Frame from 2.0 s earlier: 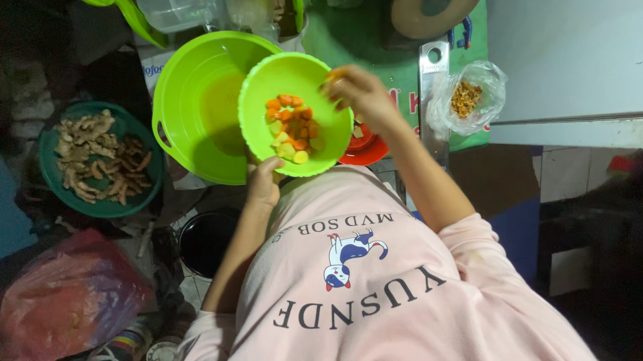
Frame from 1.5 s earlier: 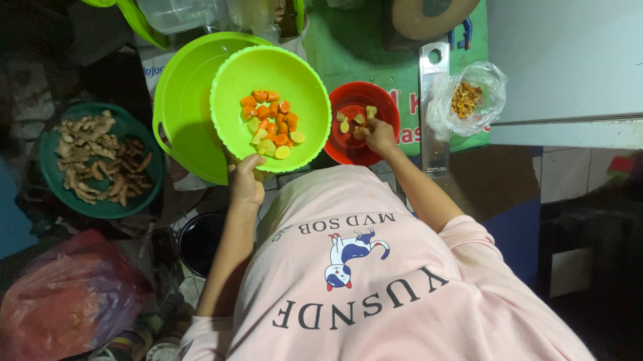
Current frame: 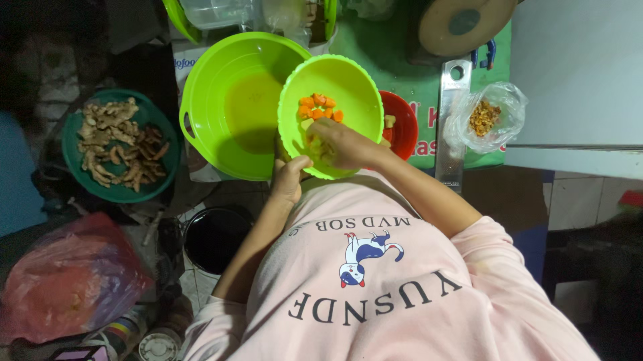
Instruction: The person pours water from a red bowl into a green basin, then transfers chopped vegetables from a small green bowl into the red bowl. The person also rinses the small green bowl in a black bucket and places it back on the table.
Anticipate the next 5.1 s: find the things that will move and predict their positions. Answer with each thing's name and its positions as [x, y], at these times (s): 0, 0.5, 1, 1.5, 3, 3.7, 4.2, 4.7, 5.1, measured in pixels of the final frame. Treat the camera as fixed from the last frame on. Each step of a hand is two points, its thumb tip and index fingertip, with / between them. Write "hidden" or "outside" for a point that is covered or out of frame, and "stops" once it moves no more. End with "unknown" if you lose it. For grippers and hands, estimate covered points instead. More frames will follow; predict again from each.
small green scalloped bowl: [331, 116] [291, 111] [295, 110] [297, 109] [287, 107] [310, 107] [323, 106] [296, 102] [294, 103]
second handful of pale ginger pieces: [320, 146] [387, 105] [369, 138] [377, 133] [373, 134] hidden hidden hidden hidden
pale yellow ginger slice: [310, 148] [310, 148] [310, 148] [310, 148] [310, 148] [310, 148] [332, 143] [394, 109] [388, 125]
left hand: [308, 159]/[302, 134] [277, 156]/[266, 135] [279, 156]/[267, 133] [280, 156]/[271, 135] [275, 155]/[265, 139] [294, 153]/[281, 127] [304, 152]/[295, 127] [283, 151]/[270, 129] [280, 153]/[264, 127]
right hand: [321, 162]/[309, 139] [380, 111]/[379, 97] [365, 145]/[369, 128] [386, 131]/[389, 116] [383, 117]/[385, 112] [356, 125]/[351, 117] [335, 151]/[330, 137] [389, 114]/[389, 107] [389, 123]/[390, 120]

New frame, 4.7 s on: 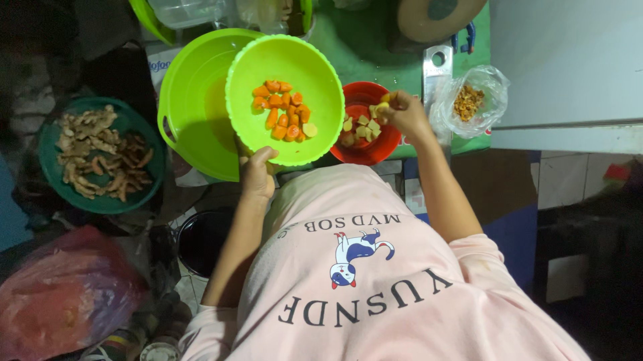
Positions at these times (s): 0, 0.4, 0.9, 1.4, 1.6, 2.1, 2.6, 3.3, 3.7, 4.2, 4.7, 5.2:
small green scalloped bowl: [284, 100] [283, 101] [317, 102] [289, 105] [277, 102] [282, 104] [297, 107] [291, 105] [290, 82] [314, 91] [331, 108] [330, 115]
pale yellow ginger slice: [383, 105] [378, 121] hidden hidden hidden hidden hidden hidden hidden hidden hidden hidden
pale yellow ginger slice: [310, 129] [310, 129] [334, 134] [350, 103] [373, 112] [373, 127] hidden hidden hidden hidden hidden hidden
small orange vegetable chunks: hidden hidden hidden hidden hidden hidden hidden hidden hidden [329, 116] [336, 126] [331, 127]
left hand: [274, 151]/[259, 129] [271, 153]/[253, 127] [298, 149]/[295, 136] [276, 153]/[267, 134] [266, 153]/[250, 129] [270, 154]/[250, 125] [282, 154]/[270, 132] [277, 155]/[269, 135] [270, 138]/[270, 125] [293, 138]/[294, 125] [306, 154]/[308, 138] [307, 158]/[295, 121]
right hand: [380, 109]/[380, 101] [381, 118]/[382, 114] [341, 137]/[341, 127] [353, 107]/[353, 99] [377, 112]/[378, 106] [380, 121]/[379, 115] [386, 106]/[385, 99] [337, 124]/[334, 117] [349, 104]/[343, 101] [368, 98]/[366, 84] [345, 138]/[337, 111] [332, 141]/[330, 120]

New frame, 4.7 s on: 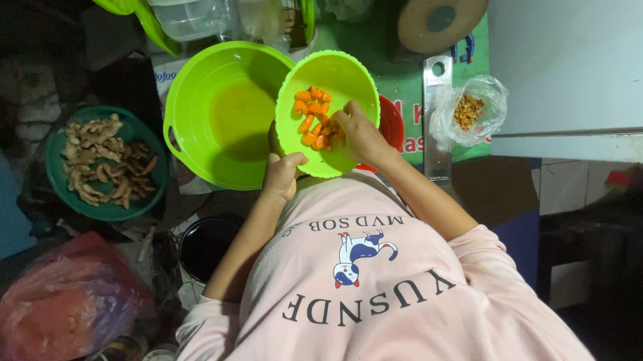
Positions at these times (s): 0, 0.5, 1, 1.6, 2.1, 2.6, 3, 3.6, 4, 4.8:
small green scalloped bowl: [328, 113] [327, 120] [322, 117] [273, 106] [276, 108] [291, 108] [320, 113] [290, 111] [282, 108] [289, 108]
small orange vegetable chunks: [334, 130] [328, 132] [334, 130] [364, 133] [366, 129] hidden hidden hidden hidden hidden
long orange vegetable chunks: hidden hidden hidden [300, 124] [300, 124] [300, 124] [327, 130] [355, 103] [362, 139] [360, 144]
left hand: [304, 158]/[306, 143] [305, 162]/[293, 126] [301, 158]/[300, 138] [264, 153]/[255, 137] [266, 155]/[259, 139] [277, 156]/[269, 134] [299, 158]/[296, 134] [279, 157]/[274, 140] [271, 154]/[265, 136] [276, 155]/[272, 139]
right hand: [342, 142]/[334, 116] [330, 145]/[327, 124] [332, 138]/[329, 125] [359, 142]/[359, 135] [366, 140]/[369, 124] [377, 95]/[377, 88] [332, 132]/[328, 121] [359, 110]/[358, 102] [362, 145]/[367, 134] [377, 119]/[376, 115]

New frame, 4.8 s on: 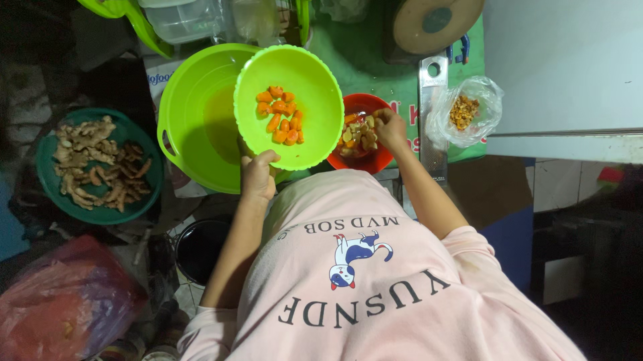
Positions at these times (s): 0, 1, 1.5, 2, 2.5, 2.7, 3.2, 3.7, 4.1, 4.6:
small green scalloped bowl: [288, 107] [323, 114] [313, 115] [280, 105] [286, 109] [289, 110] [328, 114] [329, 118] [299, 108] [271, 104]
handful of orange vegetable chunks: [286, 135] [318, 143] [326, 130] [367, 131] [361, 145] [361, 145] hidden hidden hidden hidden
handful of orange vegetable chunks: hidden hidden hidden [287, 134] [287, 134] [287, 134] [321, 137] [315, 144] [341, 113] [364, 145]
left hand: [275, 154]/[271, 138] [304, 160]/[303, 143] [295, 159]/[295, 143] [271, 153]/[265, 135] [273, 157]/[258, 132] [278, 156]/[269, 135] [305, 158]/[306, 144] [307, 160]/[306, 143] [285, 154]/[281, 136] [263, 153]/[255, 133]
right hand: [377, 118]/[375, 114] [318, 155]/[319, 136] [334, 139]/[330, 126] [365, 135]/[367, 125] [373, 135]/[375, 127] [378, 122]/[374, 113] [323, 145]/[316, 128] [315, 156]/[318, 139] [345, 122]/[340, 112] [361, 146]/[364, 133]

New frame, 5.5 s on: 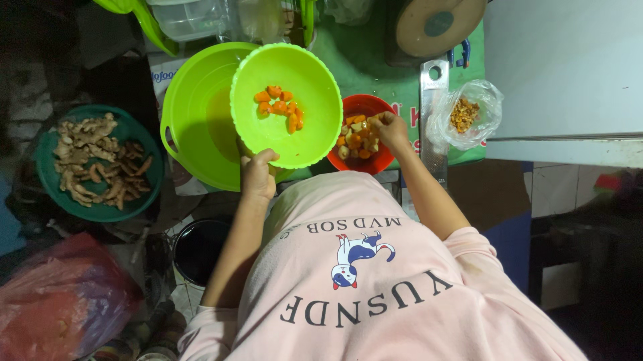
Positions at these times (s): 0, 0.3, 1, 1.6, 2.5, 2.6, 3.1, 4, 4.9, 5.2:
small green scalloped bowl: [286, 105] [296, 108] [333, 115] [321, 115] [279, 107] [280, 108] [302, 114] [296, 109] [311, 111] [338, 119]
handful of orange vegetable chunks: [285, 108] [285, 108] [328, 120] [342, 125] [366, 137] [365, 137] [364, 139] hidden hidden hidden
two orange vegetable chunks: hidden hidden hidden [299, 120] [299, 120] [299, 120] [299, 120] [356, 119] hidden hidden
three orange vegetable chunks: [266, 98] [266, 98] [266, 98] [266, 98] [266, 98] [266, 98] [266, 98] [266, 98] [266, 98] [328, 106]
left hand: [274, 154]/[270, 137] [282, 156]/[273, 135] [311, 157]/[309, 133] [303, 158]/[302, 141] [268, 153]/[262, 135] [270, 153]/[267, 138] [286, 157]/[284, 140] [284, 154]/[281, 139] [293, 155]/[292, 141] [313, 160]/[314, 142]
right hand: [374, 120]/[372, 120] [378, 106]/[375, 104] [325, 137]/[329, 116] [342, 132]/[337, 124] [369, 129]/[366, 115] [370, 128]/[367, 117] [384, 91]/[383, 83] [357, 128]/[354, 119] [377, 102]/[376, 95] [323, 125]/[320, 94]

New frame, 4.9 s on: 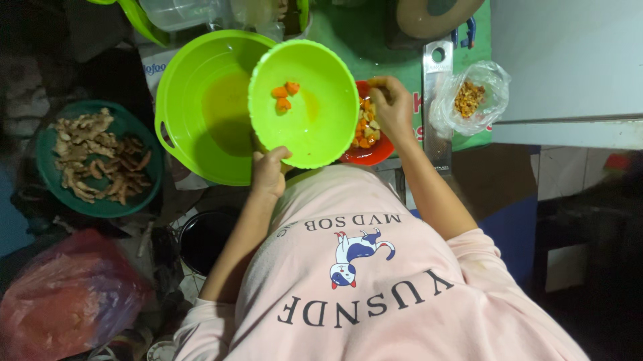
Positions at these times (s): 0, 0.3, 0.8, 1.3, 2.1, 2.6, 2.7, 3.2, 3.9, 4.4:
small green scalloped bowl: [304, 103] [333, 111] [332, 112] [273, 100] [271, 100] [270, 98] [267, 100] [257, 111] [263, 106] [245, 126]
three orange vegetable chunks: [284, 95] [310, 101] [312, 116] [364, 99] [358, 111] hidden hidden hidden hidden hidden
left hand: [288, 149]/[287, 136] [308, 154]/[309, 136] [307, 153]/[300, 125] [264, 147]/[259, 131] [261, 149]/[251, 128] [261, 140]/[256, 129] [256, 137]/[254, 127] [199, 136]/[222, 124] [211, 135]/[227, 128] [239, 163]/[234, 150]
right hand: [373, 92]/[372, 85] [317, 118]/[313, 86] [312, 126]/[303, 106] [365, 106]/[365, 98] [374, 103]/[373, 101] [322, 148]/[305, 132] [310, 148]/[300, 145] [302, 126]/[293, 121] [305, 118]/[293, 107] [306, 161]/[283, 164]

